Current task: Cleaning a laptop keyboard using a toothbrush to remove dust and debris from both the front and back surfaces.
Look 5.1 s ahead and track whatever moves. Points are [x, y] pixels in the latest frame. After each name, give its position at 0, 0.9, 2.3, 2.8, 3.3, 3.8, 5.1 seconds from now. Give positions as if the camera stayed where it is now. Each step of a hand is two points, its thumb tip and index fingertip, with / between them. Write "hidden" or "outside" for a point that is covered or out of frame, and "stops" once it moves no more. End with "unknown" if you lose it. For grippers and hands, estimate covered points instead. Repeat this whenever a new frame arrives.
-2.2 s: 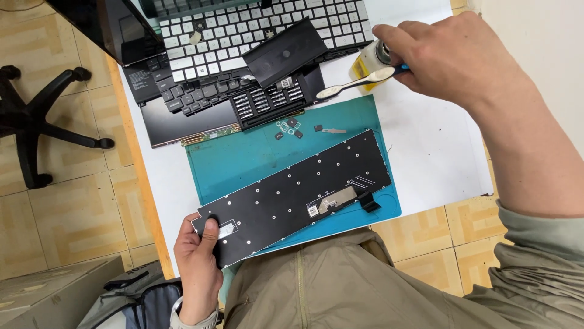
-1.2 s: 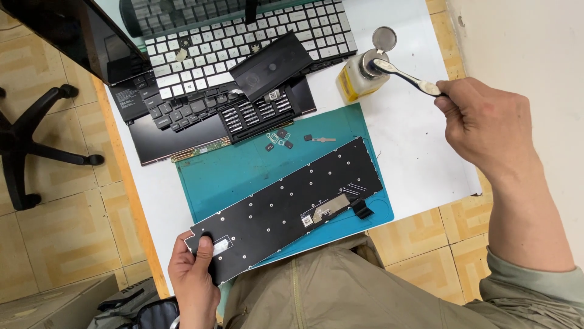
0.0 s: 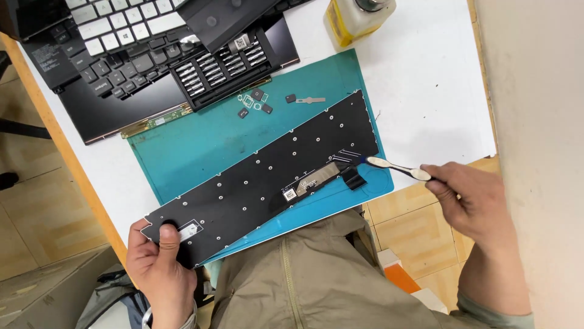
black laptop keyboard: [266, 180] [273, 181] [274, 178] [274, 178] [277, 173] [281, 169] [268, 184]
white and blue toothbrush: [415, 173] [362, 202] [333, 225] [348, 220] [348, 219] [350, 207] [349, 206]
right hand: [431, 180]/[424, 169] [370, 219]/[374, 213] [347, 241]/[346, 230] [360, 237]/[362, 226] [360, 235]/[362, 224] [369, 227]/[361, 225] [366, 223]/[358, 219]

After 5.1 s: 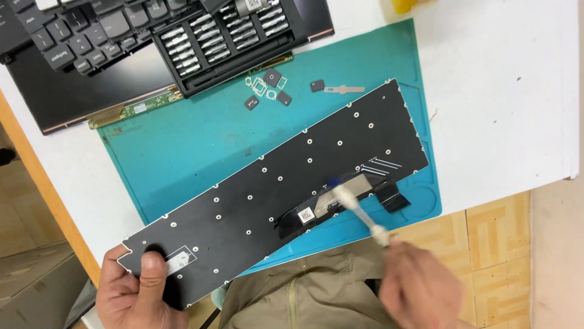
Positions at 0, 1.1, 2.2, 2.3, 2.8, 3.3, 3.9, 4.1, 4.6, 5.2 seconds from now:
black laptop keyboard: [277, 196] [270, 199] [287, 187] [286, 186] [285, 185] [286, 189] [281, 180] [271, 178] [278, 185] [277, 189]
white and blue toothbrush: [376, 231] [450, 183] [439, 183] [435, 174] [472, 170] [441, 140] [460, 128] [458, 131] [456, 129] [442, 171]
left hand: [152, 255]/[142, 250] [164, 236]/[142, 230] [368, 239]/[368, 197] [366, 237]/[371, 193] [364, 235]/[373, 188] [362, 238]/[372, 191] [367, 189]/[378, 184] [362, 188]/[378, 178] [429, 222]/[426, 222] [444, 207]/[451, 212]
right hand: [398, 257]/[387, 249] [507, 184]/[474, 185] [413, 189]/[413, 186] [413, 185]/[414, 180] [429, 173]/[429, 172] [423, 151]/[447, 170] [422, 144]/[451, 158] [426, 145]/[438, 148] [432, 144]/[478, 163] [465, 168]/[468, 166]

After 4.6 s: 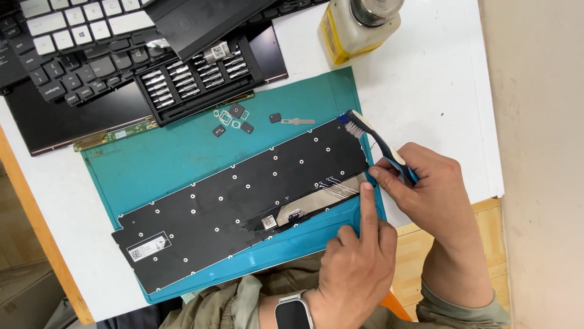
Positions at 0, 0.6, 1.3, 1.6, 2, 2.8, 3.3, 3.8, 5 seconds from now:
black laptop keyboard: [245, 203] [246, 212] [249, 214] [252, 212] [248, 208] [251, 199] [247, 203] [254, 202] [262, 197]
white and blue toothbrush: [394, 155] [388, 192] [371, 198] [352, 203] [442, 188] [373, 230] [394, 220] [327, 256] [355, 252]
left hand: [375, 236]/[373, 236] [389, 223]/[394, 227] [399, 223]/[403, 214] [394, 224]/[384, 220] [378, 232]/[390, 221] [256, 255]/[275, 221] [275, 261]/[277, 222] [269, 259]/[275, 225] [246, 267]/[264, 250]
right hand: [377, 168]/[412, 184] [406, 188]/[409, 187] [403, 194]/[400, 197] [377, 196]/[372, 192] [458, 196]/[456, 186] [380, 239]/[386, 232] [396, 233]/[404, 225] [336, 269]/[345, 252] [363, 265]/[368, 252]

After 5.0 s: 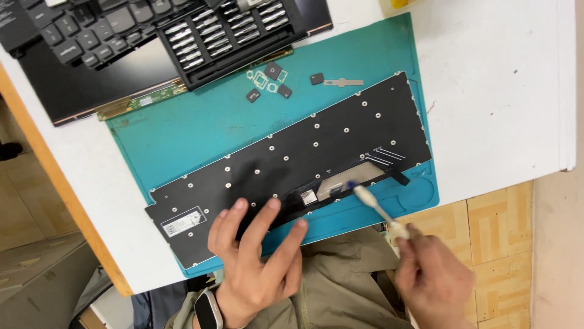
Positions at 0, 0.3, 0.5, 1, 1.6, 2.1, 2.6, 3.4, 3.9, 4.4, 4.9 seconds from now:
black laptop keyboard: [292, 169] [308, 161] [315, 159] [313, 161] [313, 165] [315, 170] [320, 166] [321, 164] [322, 166] [327, 166] [332, 160]
white and blue toothbrush: [394, 227] [371, 232] [379, 222] [378, 219] [323, 234] [319, 235] [344, 209] [329, 222] [298, 197] [299, 187] [273, 198]
left hand: [285, 242]/[304, 224] [145, 251]/[134, 247] [156, 240]/[141, 231] [162, 237]/[158, 232] [162, 237]/[159, 232] [162, 234]/[160, 232] [160, 234]/[160, 232] [156, 237]/[157, 233] [156, 238]/[160, 233] [156, 237]/[159, 232] [151, 240]/[157, 230]
right hand: [404, 241]/[409, 227] [386, 244]/[385, 227] [389, 237]/[393, 221] [386, 234]/[390, 222] [329, 248]/[338, 232] [328, 250]/[335, 230] [352, 223]/[360, 209] [339, 236]/[344, 216] [310, 206]/[318, 194] [304, 199]/[318, 182] [283, 208]/[291, 191]

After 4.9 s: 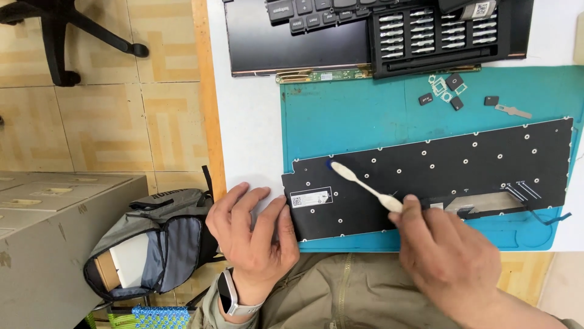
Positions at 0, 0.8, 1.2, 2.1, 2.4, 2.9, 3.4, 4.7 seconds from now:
black laptop keyboard: [427, 179] [424, 189] [419, 185] [482, 221] [464, 227] [463, 226] [507, 209] [218, 193]
white and blue toothbrush: [387, 201] [567, 184] outside outside outside outside outside [358, 174]
left hand: [281, 209]/[282, 202] [300, 230]/[268, 193] [323, 242]/[301, 178] [272, 227]/[274, 224] [307, 257]/[323, 256] [302, 239]/[310, 242] [425, 240]/[283, 154] [197, 236]/[180, 167]
right hand: [398, 213]/[409, 199] [575, 203]/[573, 195] [542, 160]/[564, 150] outside outside outside outside [380, 188]/[388, 176]

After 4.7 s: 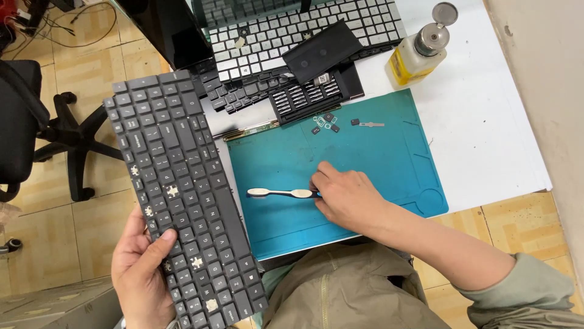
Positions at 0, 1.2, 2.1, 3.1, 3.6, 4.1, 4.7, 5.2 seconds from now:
black laptop keyboard: [185, 206] [334, 214] [335, 193] [326, 202] stops
white and blue toothbrush: [299, 193] [478, 162] [451, 160] [470, 198] [493, 199] [486, 189] [479, 167] [473, 167]
left hand: [171, 232]/[160, 193] [309, 207]/[329, 196] [301, 189]/[307, 171] [276, 229]/[248, 208] stops
right hand: [319, 200]/[320, 189] [450, 175]/[438, 171] [453, 166]/[458, 162] [512, 192]/[480, 193] [537, 190]/[503, 192] [509, 183]/[494, 184] [527, 158]/[495, 164] [504, 161]/[482, 162]

